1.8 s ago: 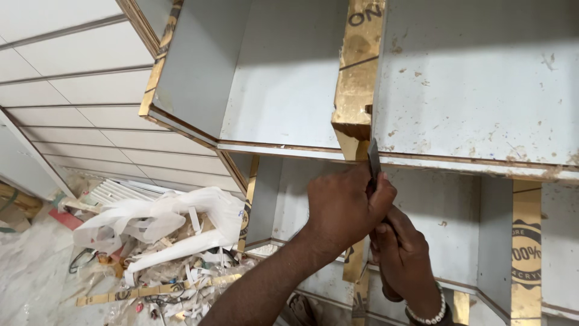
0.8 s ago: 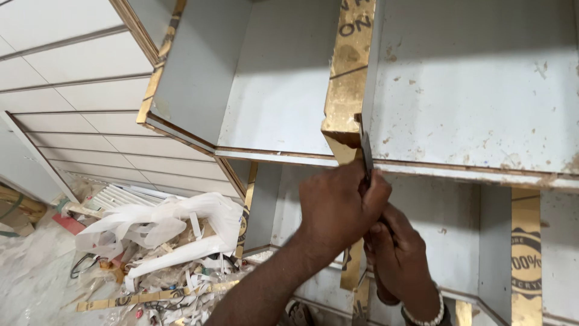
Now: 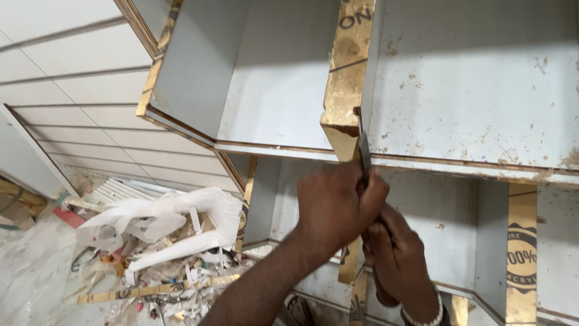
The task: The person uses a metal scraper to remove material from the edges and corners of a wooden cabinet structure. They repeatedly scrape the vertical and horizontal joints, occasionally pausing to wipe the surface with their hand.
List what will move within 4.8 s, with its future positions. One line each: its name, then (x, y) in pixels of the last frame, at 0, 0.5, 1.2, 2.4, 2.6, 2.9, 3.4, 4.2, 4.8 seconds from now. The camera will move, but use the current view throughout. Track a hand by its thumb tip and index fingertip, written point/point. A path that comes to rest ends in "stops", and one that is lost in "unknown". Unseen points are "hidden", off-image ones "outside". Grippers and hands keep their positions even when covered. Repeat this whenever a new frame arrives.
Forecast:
metal chisel scraper with brown handle: (373, 212) (372, 211) (373, 211) (373, 210) (374, 214) (374, 213) (375, 216) (377, 214) (430, 264)
left hand: (378, 172)/(365, 186) (377, 170)/(362, 186) (380, 168)/(362, 188) (378, 168)/(361, 185) (378, 170)/(361, 187) (377, 169)/(361, 186) (381, 171)/(363, 187) (380, 168)/(364, 186) (370, 143)/(388, 114)
right hand: (375, 226)/(367, 203) (374, 225)/(365, 203) (374, 224)/(368, 198) (375, 222)/(367, 196) (375, 225)/(367, 199) (376, 224)/(369, 197) (375, 225)/(368, 199) (376, 221)/(370, 193) (433, 264)/(429, 230)

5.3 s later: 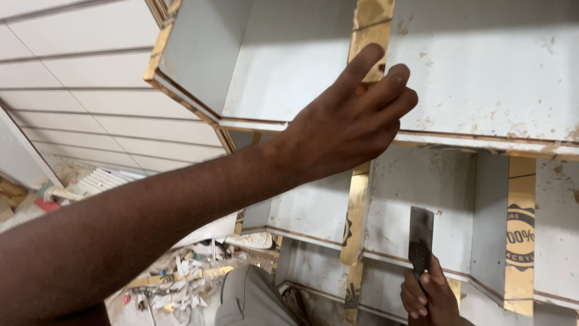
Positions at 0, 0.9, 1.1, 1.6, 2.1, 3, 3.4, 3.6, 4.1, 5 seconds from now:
metal chisel scraper with brown handle: (421, 276) (414, 279) (410, 283) (413, 311) (411, 320) outside outside (397, 311) (376, 272) (342, 286)
left hand: (366, 105)/(351, 112) (388, 137)/(393, 102) (399, 113)/(377, 45) (371, 152)/(343, 73) (425, 107)/(339, 25) (411, 185)/(406, 185) (384, 309)/(382, 280) (417, 260)/(394, 277) (381, 246)/(378, 247) (353, 265)/(350, 258)
right hand: (423, 271)/(413, 247) (417, 272)/(409, 246) (415, 276)/(407, 251) (417, 301)/(413, 288) (416, 311)/(408, 305) outside outside outside/(417, 269) outside/(379, 295) outside

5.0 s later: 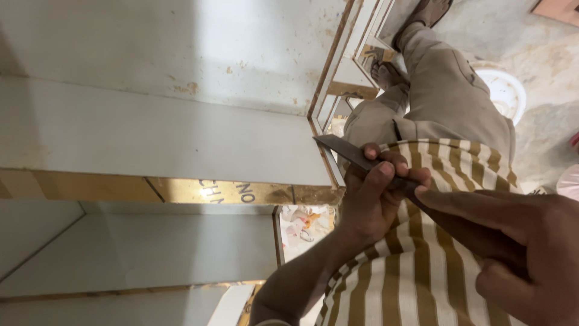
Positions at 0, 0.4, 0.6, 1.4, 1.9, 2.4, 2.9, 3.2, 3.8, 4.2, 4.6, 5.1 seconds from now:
metal chisel scraper with brown handle: (403, 184) (402, 181) (403, 179) (397, 175) (395, 173) (400, 168) (396, 164) (397, 159) (394, 151) (417, 150) outside (570, 275)
left hand: (387, 172)/(379, 168) (388, 167)/(380, 162) (387, 166)/(376, 159) (386, 165)/(375, 154) (387, 160)/(374, 149) (389, 154)/(375, 143) (386, 144)/(375, 134) (381, 139)/(370, 130) (386, 139)/(378, 131) (408, 132)/(398, 122) (370, 166)/(358, 142) (274, 292)/(244, 265)
right hand: (493, 257)/(438, 197) (489, 248)/(439, 192) (490, 253)/(439, 188) (477, 251)/(427, 193) (476, 246)/(429, 183) (476, 238)/(425, 175) (480, 234)/(433, 172) (469, 226)/(418, 163) (477, 225)/(427, 167) (491, 228)/(451, 154) outside outside

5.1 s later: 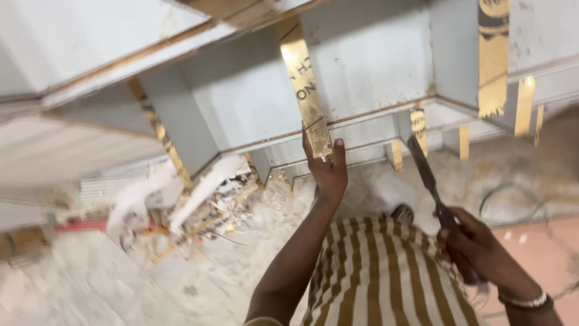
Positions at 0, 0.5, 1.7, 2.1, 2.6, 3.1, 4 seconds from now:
metal chisel scraper with brown handle: (441, 206) (459, 222) (440, 213) (440, 210) (485, 200) (461, 189) (501, 178)
left hand: (341, 140)/(308, 125) (318, 127)/(297, 124) (334, 151)/(323, 137) (317, 148)/(311, 132) (331, 170)/(334, 171) (352, 158)/(328, 150) (386, 116)/(391, 113)
right hand: (446, 229)/(438, 215) (466, 246)/(453, 230) (440, 237)/(432, 221) (434, 235)/(434, 217) (475, 221)/(472, 212) (462, 195)/(446, 191) (493, 184)/(483, 185)

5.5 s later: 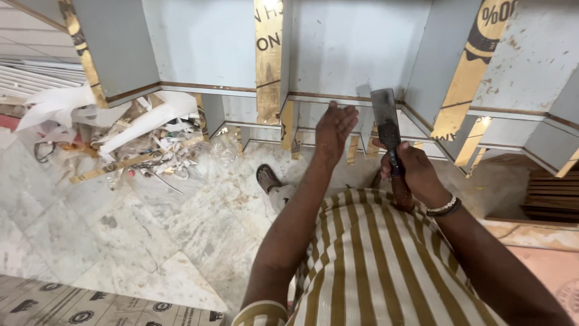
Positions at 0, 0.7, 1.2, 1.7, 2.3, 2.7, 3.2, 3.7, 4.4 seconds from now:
metal chisel scraper with brown handle: (394, 156) (377, 182) (377, 179) (380, 175) (382, 169) (391, 162) (394, 159) (389, 154) (389, 156)
left hand: (333, 107)/(342, 104) (335, 132)/(369, 143) (348, 135)/(371, 138) (350, 132)/(374, 139) (347, 128)/(373, 132) (352, 127)/(379, 129) (355, 123)/(382, 127) (349, 118)/(376, 124) (353, 117)/(379, 123)
right hand: (402, 142)/(377, 144) (379, 173)/(369, 179) (373, 169)/(370, 185) (383, 169)/(375, 178) (389, 167)/(380, 171) (399, 163)/(390, 168) (402, 160)/(394, 165) (400, 153)/(391, 161) (400, 156)/(394, 166)

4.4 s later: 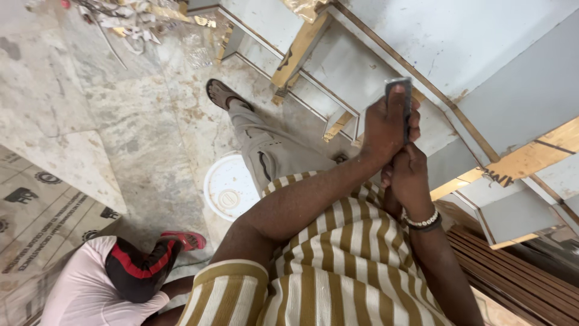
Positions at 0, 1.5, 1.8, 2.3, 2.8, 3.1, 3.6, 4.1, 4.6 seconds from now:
metal chisel scraper with brown handle: (396, 147) (389, 141) (389, 139) (392, 139) (389, 138) (387, 136) (384, 132) (385, 137) (386, 140)
left hand: (396, 86)/(412, 109) (395, 82)/(409, 107) (392, 77)/(407, 101) (395, 75)/(410, 99) (390, 72)/(407, 95) (389, 73)/(405, 97) (386, 66)/(401, 90) (387, 69)/(403, 93) (387, 72)/(403, 96)
right hand: (400, 152)/(390, 158) (390, 145)/(379, 150) (390, 141)/(377, 142) (396, 137)/(381, 142) (394, 136)/(382, 143) (392, 135)/(381, 143) (388, 128)/(376, 134) (388, 134)/(379, 142) (388, 139)/(380, 148)

